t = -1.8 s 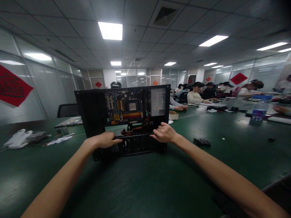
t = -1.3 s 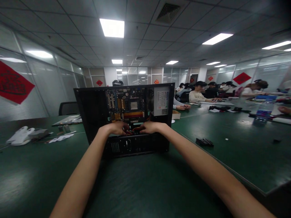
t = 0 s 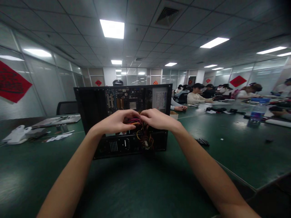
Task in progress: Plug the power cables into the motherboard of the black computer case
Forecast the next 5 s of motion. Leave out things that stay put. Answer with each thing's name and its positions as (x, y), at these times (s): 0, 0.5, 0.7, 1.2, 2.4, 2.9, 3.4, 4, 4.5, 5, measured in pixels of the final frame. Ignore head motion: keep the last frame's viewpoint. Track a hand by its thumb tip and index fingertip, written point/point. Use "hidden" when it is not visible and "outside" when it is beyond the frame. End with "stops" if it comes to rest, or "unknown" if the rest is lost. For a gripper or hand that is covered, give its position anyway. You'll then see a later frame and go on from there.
left hand: (137, 128)/(141, 119) (132, 138)/(136, 127) (132, 139)/(140, 121) (136, 129)/(141, 109) (133, 112)/(135, 106) (130, 116)/(131, 114) (129, 122)/(132, 122) (129, 123)/(131, 122) (129, 123)/(130, 124) (129, 122)/(129, 123)
right hand: (139, 118)/(139, 122) (137, 130)/(143, 133) (138, 133)/(143, 133) (135, 118)/(139, 127) (141, 100)/(141, 113) (138, 116)/(133, 116) (142, 121)/(140, 120) (141, 123)/(140, 122) (140, 124)/(140, 122) (139, 124)/(137, 122)

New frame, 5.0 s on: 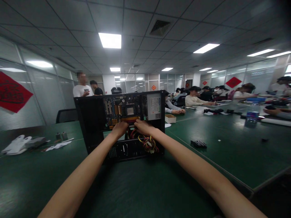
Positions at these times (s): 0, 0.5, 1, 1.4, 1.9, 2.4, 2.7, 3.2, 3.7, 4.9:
right hand: (137, 129)/(136, 127) (133, 128)/(130, 127) (133, 128)/(130, 127) (133, 128)/(130, 127) (132, 128)/(130, 126) (133, 127)/(130, 127) (132, 127)/(130, 126) (132, 127)/(129, 126) (136, 127)/(134, 127) (138, 127)/(135, 127)

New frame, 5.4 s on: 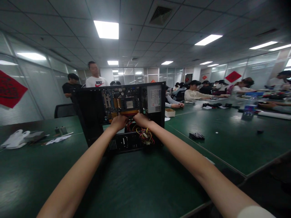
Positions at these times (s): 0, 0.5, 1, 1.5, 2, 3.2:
multicolored power cable bundle: (139, 131) (139, 130) (142, 131) (133, 124) (138, 126) (137, 124)
left hand: (127, 120)/(128, 122) (127, 120)/(128, 122) (133, 120)/(134, 123) (128, 119)/(132, 121) (134, 132)/(134, 136) (130, 139)/(131, 132)
right hand: (138, 120)/(135, 121) (136, 121)/(135, 120) (131, 113)/(134, 124) (123, 104)/(129, 109) (131, 119)/(134, 120) (155, 131)/(158, 130)

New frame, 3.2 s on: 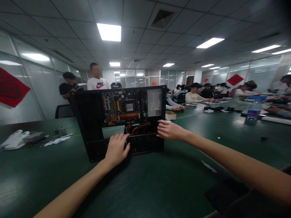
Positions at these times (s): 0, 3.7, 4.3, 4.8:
black computer case: (121, 123) hidden hidden (90, 135)

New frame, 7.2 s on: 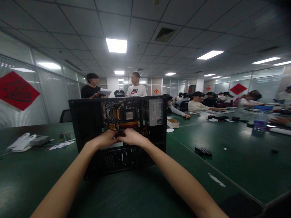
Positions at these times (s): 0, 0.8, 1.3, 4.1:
multicolored power cable bundle: (131, 137) (129, 131) (127, 131) (131, 137)
left hand: (119, 139)/(121, 137) (121, 124)/(121, 119) (121, 122)/(121, 115) (126, 133)/(127, 134)
right hand: (117, 139)/(121, 141) (126, 123)/(125, 125) (124, 120)/(125, 125) (132, 132)/(131, 131)

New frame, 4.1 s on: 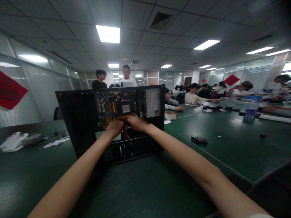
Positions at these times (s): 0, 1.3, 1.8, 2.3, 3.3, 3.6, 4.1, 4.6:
left hand: (123, 126)/(124, 127) (124, 126)/(125, 128) (124, 126)/(125, 128) (124, 126)/(124, 128) (124, 126)/(124, 129) (124, 126)/(124, 128) (125, 136)/(125, 139) (122, 128)/(122, 135)
right hand: (129, 125)/(128, 124) (130, 125)/(129, 124) (131, 126)/(130, 125) (135, 125)/(132, 126) (135, 125)/(132, 126) (134, 125)/(132, 126) (145, 135)/(148, 134) (151, 136)/(147, 134)

